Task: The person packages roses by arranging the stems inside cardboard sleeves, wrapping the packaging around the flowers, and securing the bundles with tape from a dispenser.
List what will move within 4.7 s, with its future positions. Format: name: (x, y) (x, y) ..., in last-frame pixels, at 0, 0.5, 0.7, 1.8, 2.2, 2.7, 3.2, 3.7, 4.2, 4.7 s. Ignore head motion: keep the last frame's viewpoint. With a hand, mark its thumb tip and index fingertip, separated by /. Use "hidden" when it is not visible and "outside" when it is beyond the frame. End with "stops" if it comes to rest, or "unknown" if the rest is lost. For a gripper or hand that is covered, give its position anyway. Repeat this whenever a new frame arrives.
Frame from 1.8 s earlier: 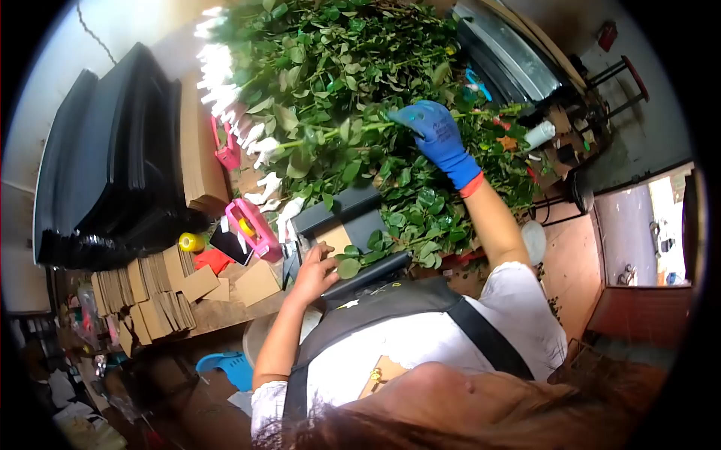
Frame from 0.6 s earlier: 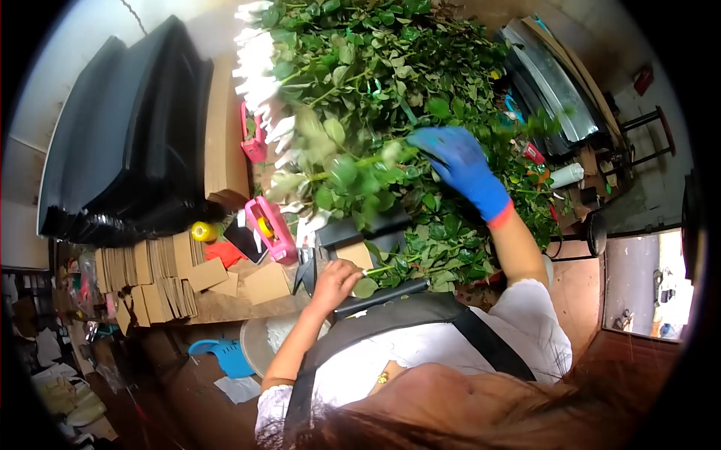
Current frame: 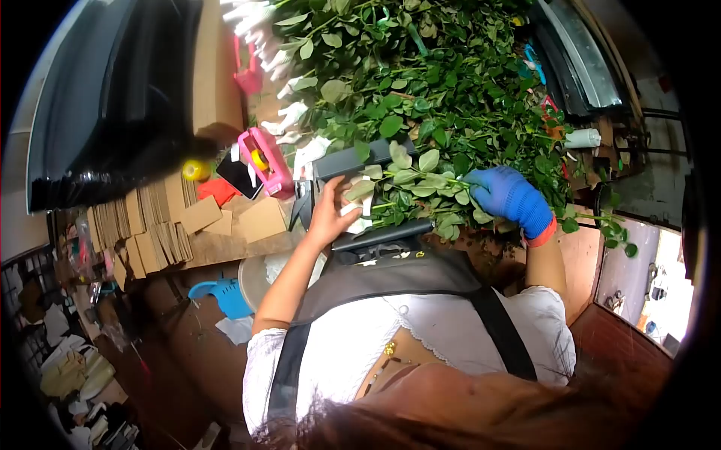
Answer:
green plastic strap: hidden hidden hidden hidden hidden (383, 30) (383, 30) (435, 137) (442, 155) (445, 180)
leafy long-stemmed rose: hidden hidden hidden (367, 19) (367, 101) (431, 185) (422, 190) hidden hidden hidden
leafy long-stemmed rose: hidden hidden hidden hidden hidden hidden outside (409, 180) (415, 189) (417, 199)
left hand: (357, 211)/(341, 177) (361, 211)/(340, 177) (360, 212)/(340, 178) (361, 213)/(355, 205) (361, 212)/(357, 202) (361, 213)/(359, 197) (359, 207)/(355, 195) (355, 200)/(344, 178) (357, 200)/(353, 179) (358, 200)/(353, 182)
right hand: (475, 192)/(466, 183) (464, 202)/(455, 198) (475, 202)/(464, 197) (395, 28)/(390, 22) (430, 79)/(407, 73) (468, 185)/(469, 175) (388, 3)/outside (461, 173)/(444, 166) (454, 177)/(454, 160) (462, 257)/(469, 256)

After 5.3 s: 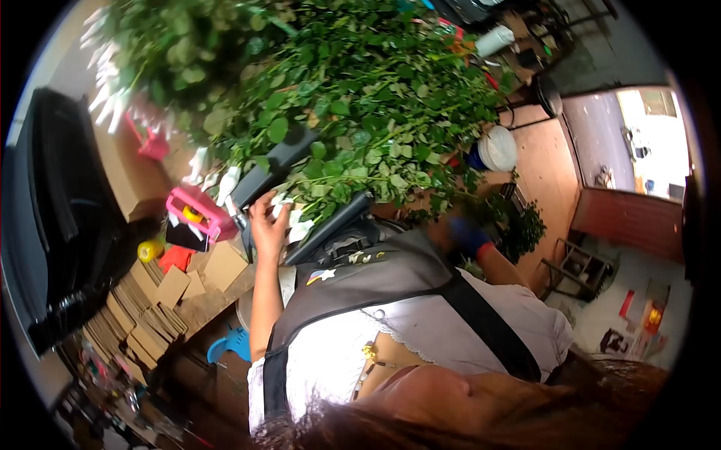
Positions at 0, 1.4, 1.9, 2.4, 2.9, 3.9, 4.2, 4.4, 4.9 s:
leafy long-stemmed rose: hidden (238, 70) (334, 153) (328, 143) (331, 138) (331, 150) stops
white mesh bud sleeve: hidden hidden (276, 209) (271, 194) (256, 211) hidden hidden hidden hidden
white mesh bud sleeve: hidden hidden hidden hidden (289, 219) (289, 219) (289, 219) (288, 219) (271, 248)
left hand: (287, 207)/(273, 194) (288, 207)/(276, 194) (287, 208)/(271, 195) (287, 206)/(263, 197) (245, 225)/(257, 221) (258, 220)/(263, 226) (268, 229)/(266, 236) (281, 225)/(284, 234) (279, 242)/(274, 247)
right hand: (443, 232)/(443, 222) (269, 67)/(268, 62) (371, 130)/(356, 122) (289, 188)/(293, 173) (287, 186)/(294, 173) (299, 200)/(292, 174) (305, 208)/(290, 176) (306, 206)/(294, 180) (311, 227)/(309, 212)

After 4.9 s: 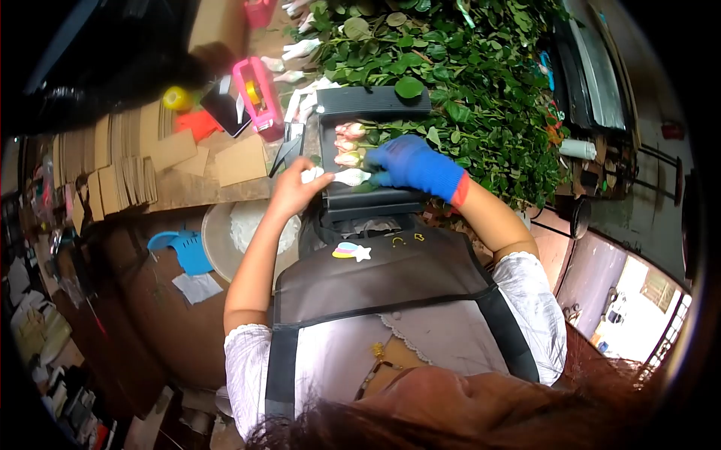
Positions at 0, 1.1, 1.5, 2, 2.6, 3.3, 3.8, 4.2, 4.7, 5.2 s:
black corrugated wrapping sheet: (372, 146) (372, 146) (372, 146) (372, 146) (372, 146) (372, 146) (372, 146) (372, 146) (382, 189) (381, 156)
left hand: (327, 174)/(315, 176) (299, 196)/(287, 183) (350, 182)/(334, 140) (352, 178)/(340, 134) (353, 161)/(343, 140) (350, 152)/(329, 129) (346, 145)/(333, 138) (347, 144)/(335, 135) (347, 143)/(334, 135) (337, 143)/(331, 131)
right hand: (375, 181)/(377, 167) (372, 172)/(377, 170) (369, 173)/(373, 163) (364, 163)/(364, 157) (364, 155)/(366, 147) (358, 140)/(361, 131) (350, 137)/(360, 134) (355, 139)/(349, 126) (432, 206)/(431, 214) (441, 181)/(429, 170)

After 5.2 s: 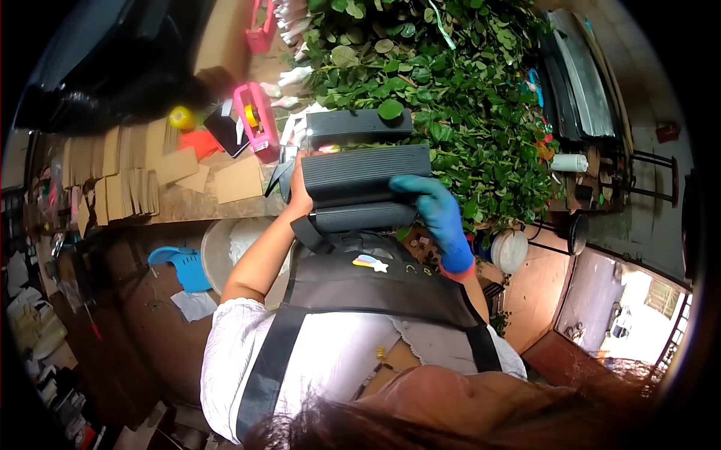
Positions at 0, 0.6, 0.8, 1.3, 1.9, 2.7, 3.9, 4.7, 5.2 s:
black corrugated wrapping sheet: (365, 174) (361, 170) (356, 166) (361, 161) (368, 158) (383, 165) (378, 132) stops
brown cardboard square: (238, 180) (238, 180) (238, 180) (231, 184) (342, 174) (348, 170) (348, 163) (346, 152) (346, 152)
left hand: (327, 164)/(322, 154) (358, 188)/(358, 149) (354, 186)/(359, 150) (351, 178)/(358, 150) (353, 184)/(359, 159) (346, 187)/(346, 182) (333, 182)/(343, 171) (343, 206)/(344, 193) (344, 201)/(343, 188)
right hand: (416, 193)/(405, 183) (373, 184)/(377, 164) (362, 196)/(368, 182) (239, 181)/(230, 172) (355, 176)/(361, 176) (418, 95)/(417, 83) (444, 196)/(435, 190) (439, 98)/(435, 86) (389, 42)/(386, 37)

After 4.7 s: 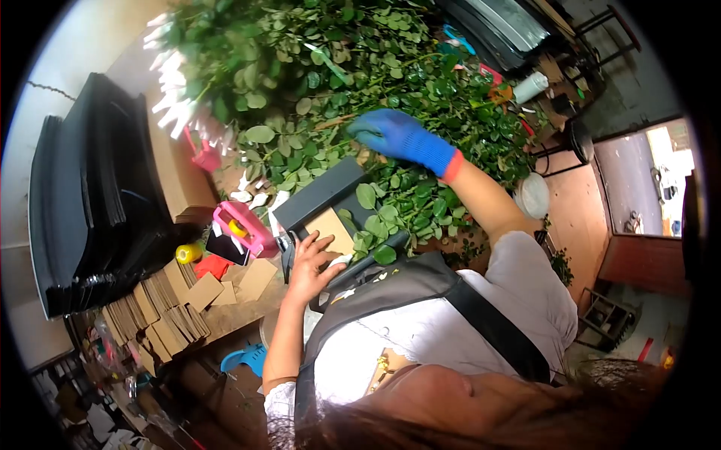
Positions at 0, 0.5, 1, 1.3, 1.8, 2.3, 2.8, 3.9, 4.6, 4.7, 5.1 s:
leafy long-stemmed rose: hidden (276, 111) (386, 196) (389, 209) (389, 209) (389, 209) (389, 209) hidden hidden hidden hidden
leafy long-stemmed rose: hidden hidden hidden hidden (268, 52) (316, 131) (343, 133) (388, 190) stops
leafy long-stemmed rose: hidden hidden hidden hidden hidden hidden hidden outside (309, 77) (311, 99) (327, 101)
left hand: (342, 268)/(338, 257) (341, 264)/(336, 254) (340, 260)/(319, 226) (339, 258)/(332, 238) (336, 249)/(334, 236) (336, 247)/(334, 236) (337, 247)/(333, 236) (330, 230)/(322, 222) stops
right hand: (362, 137)/(354, 127) (299, 108)/(295, 105) (419, 188)/(412, 189) (395, 167)/(388, 161) (297, 49)/(297, 40) (344, 108)/(344, 111) (405, 100)/(384, 94) outside (358, 93)/(357, 88) (352, 87)/(352, 82) (333, 73)/(320, 70)

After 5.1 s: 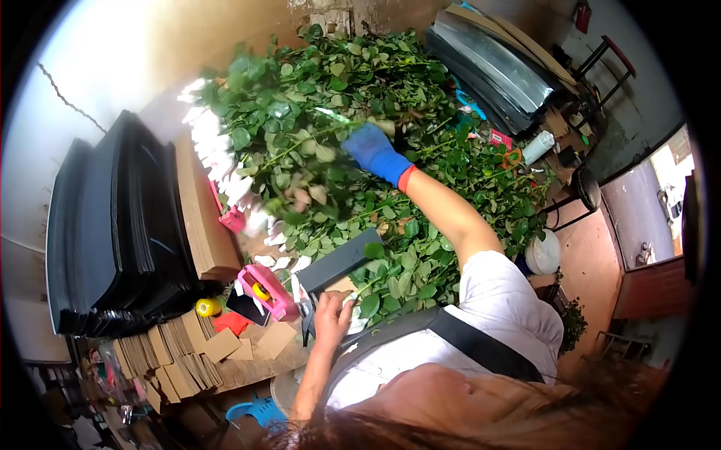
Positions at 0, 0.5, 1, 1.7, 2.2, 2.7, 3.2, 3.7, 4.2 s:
leafy long-stemmed rose: (353, 180) (371, 183) (398, 203) (422, 136) (381, 179) stops
leafy long-stemmed rose: (321, 174) (393, 263) (405, 275) (405, 275) hidden hidden hidden hidden hidden
leafy long-stemmed rose: hidden hidden hidden hidden (262, 76) (263, 37) (396, 250) (393, 272) (395, 264)
left hand: (352, 303)/(349, 294) (349, 303)/(331, 284) (350, 303)/(339, 287) (349, 304)/(334, 285) (351, 303)/(334, 285) (350, 304)/(335, 285) (348, 303)/(335, 286) (347, 302)/(333, 285) (328, 298)/(330, 302)
right hand: (357, 150)/(345, 145) (450, 216)/(423, 217) (441, 216)/(428, 198) (472, 121)/(457, 113) (285, 77)/(284, 75) (300, 27)/(282, 23) (440, 229)/(423, 221) (355, 289)/(354, 274) (355, 279)/(361, 272)

